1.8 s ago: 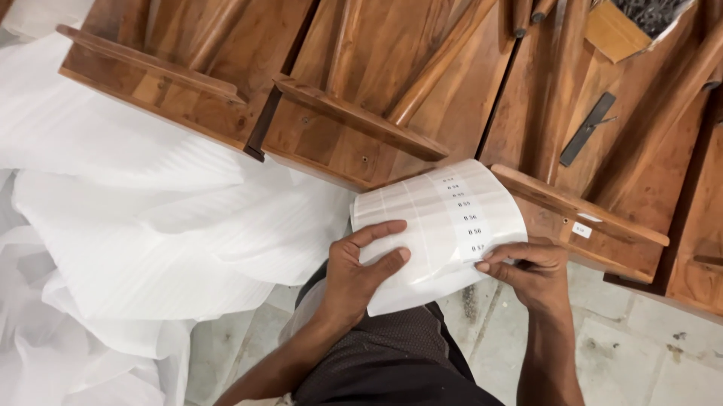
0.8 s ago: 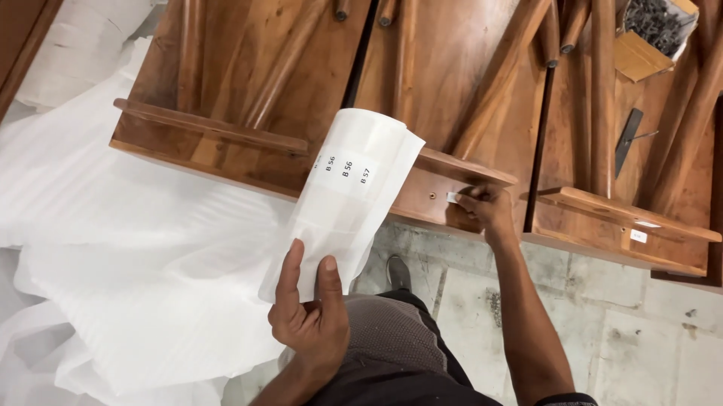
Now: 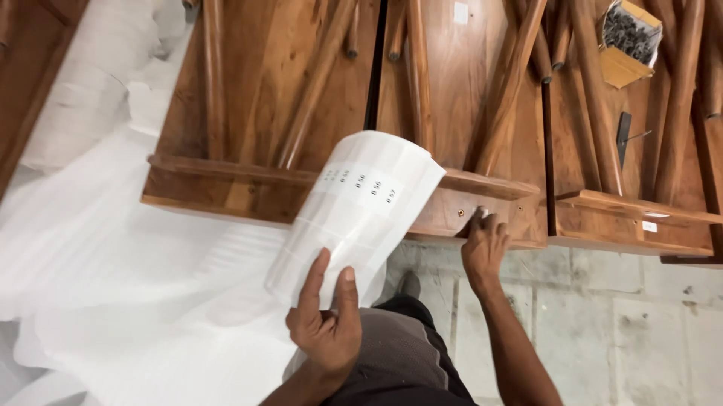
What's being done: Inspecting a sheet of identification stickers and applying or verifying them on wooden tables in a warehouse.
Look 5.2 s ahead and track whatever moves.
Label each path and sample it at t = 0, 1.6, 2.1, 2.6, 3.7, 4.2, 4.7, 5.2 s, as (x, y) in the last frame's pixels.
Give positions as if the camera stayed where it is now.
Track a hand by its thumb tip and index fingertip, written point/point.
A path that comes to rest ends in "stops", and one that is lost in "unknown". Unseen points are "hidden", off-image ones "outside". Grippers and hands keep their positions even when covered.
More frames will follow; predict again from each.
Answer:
white sheet of numbered stickers: (356, 217) (377, 132) hidden hidden (543, 112) (541, 160) (526, 153) (511, 143)
small white B 57 sticker: (482, 212) hidden hidden hidden hidden (681, 46) stops
small white B 57 sticker: (390, 196) hidden hidden hidden (591, 141) (592, 170) (570, 178) (557, 176)
small white B 56 sticker: (376, 188) hidden hidden hidden (592, 124) (590, 152) (577, 150) (563, 150)
small white B 56 sticker: (360, 182) hidden hidden hidden (590, 110) (587, 137) (572, 137) (557, 137)
left hand: (346, 275)/(326, 252) (366, 170)/(348, 164) unknown
right hand: (487, 232)/(484, 206) (498, 4)/outside outside (520, 23)/outside (587, 164)/(587, 133) (591, 188)/(596, 170) (578, 182)/(581, 161) (566, 181)/(571, 168)

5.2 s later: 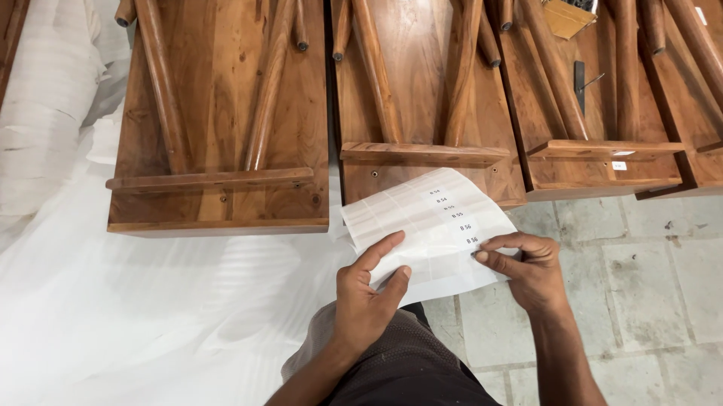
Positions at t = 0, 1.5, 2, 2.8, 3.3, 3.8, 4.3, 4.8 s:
white sheet of numbered stickers: (427, 235) (372, 214) (371, 214) (415, 215) (419, 187) (409, 180) (391, 194) (376, 236)
small white B 57 sticker: (476, 255) (480, 166) (486, 175) hidden hidden hidden hidden (450, 185)
small white B 56 sticker: (472, 240) (387, 182) (388, 184) (437, 190) (439, 163) (430, 158) (417, 173) (397, 213)
small white B 56 sticker: (465, 228) (374, 175) (375, 177) (426, 179) (428, 154) (418, 148) (405, 165) (389, 205)
left hand: (407, 270)/(402, 236) (356, 258)/(332, 234) (353, 256)/(331, 231) (392, 254)/(372, 225) (392, 230)/(373, 200) (387, 222)/(367, 194) (380, 240)/(362, 214) (382, 264)/(378, 234)
right hand: (484, 259)/(486, 248) (476, 171)/(481, 174) (481, 178)/(515, 169) (485, 193)/(519, 190) (491, 176)/(523, 168) (476, 168)/(505, 159) (496, 175)/(514, 158) (470, 195)/(477, 185)

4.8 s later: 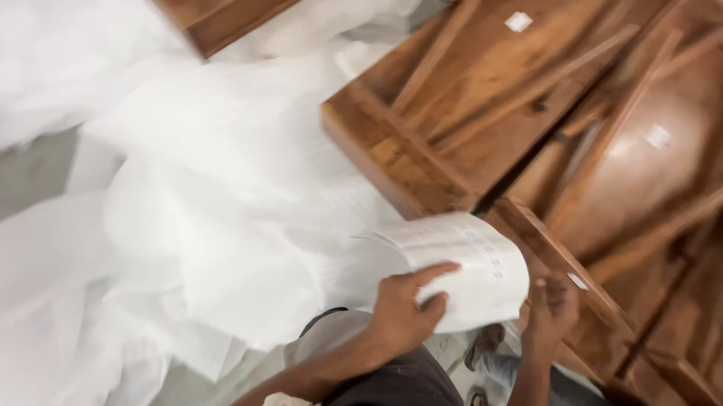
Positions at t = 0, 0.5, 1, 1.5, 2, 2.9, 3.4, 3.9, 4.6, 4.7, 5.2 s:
white sheet of numbered stickers: (452, 268) (412, 285) (341, 287) (312, 274) (330, 305) (281, 234) (301, 246) (325, 246) (352, 264) (356, 263) (361, 279)
small white B 56 sticker: (555, 285) (388, 320) outside outside outside (386, 271) (391, 256) (406, 253) (401, 282) stops
small white B 56 sticker: (480, 247) (444, 267) (375, 276) (356, 296) (378, 311) (327, 224) (334, 225) (359, 226) (388, 263) (395, 272) (407, 276)
left hand: (441, 296)/(455, 267) (390, 297)/(396, 273) (316, 313)/(312, 290) (280, 321)/(284, 293) (303, 331)/(310, 301) (280, 294)/(267, 274) (282, 290)/(271, 268) (300, 283)/(292, 259) (327, 295)/(326, 272) (335, 296)/(336, 275) (341, 303)/(342, 282)
right hand: (542, 282)/(553, 277) (460, 270)/(467, 240) (414, 266)/(418, 241) (371, 316)/(374, 288) (379, 329)/(386, 309) (414, 214)/(427, 213) (424, 218)/(432, 220) (427, 236)/(427, 209) (433, 274)/(428, 255) (441, 272)/(442, 249) (411, 283)/(414, 261)

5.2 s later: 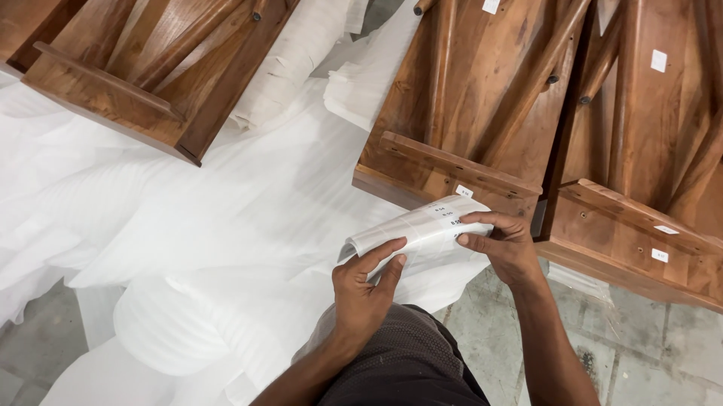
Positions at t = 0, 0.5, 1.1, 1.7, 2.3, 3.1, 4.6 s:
white sheet of numbered stickers: (418, 239) (405, 237) (409, 243) (404, 243) (400, 241) (403, 242) (407, 254)
small white B 56 sticker: (460, 237) (491, 210) (482, 178) (475, 178) (457, 174) stops
left hand: (404, 258)/(402, 238) (393, 253)/(390, 235) (396, 259)/(393, 240) (392, 258)/(389, 239) (389, 255)/(386, 236) (392, 258)/(389, 238) (393, 266)/(385, 243)
right hand: (465, 241)/(466, 220) (486, 222)/(494, 218) (476, 182)/(495, 183) (472, 181)/(499, 187) (468, 178)/(481, 171) (474, 185)/(484, 173) (462, 223)/(462, 196)

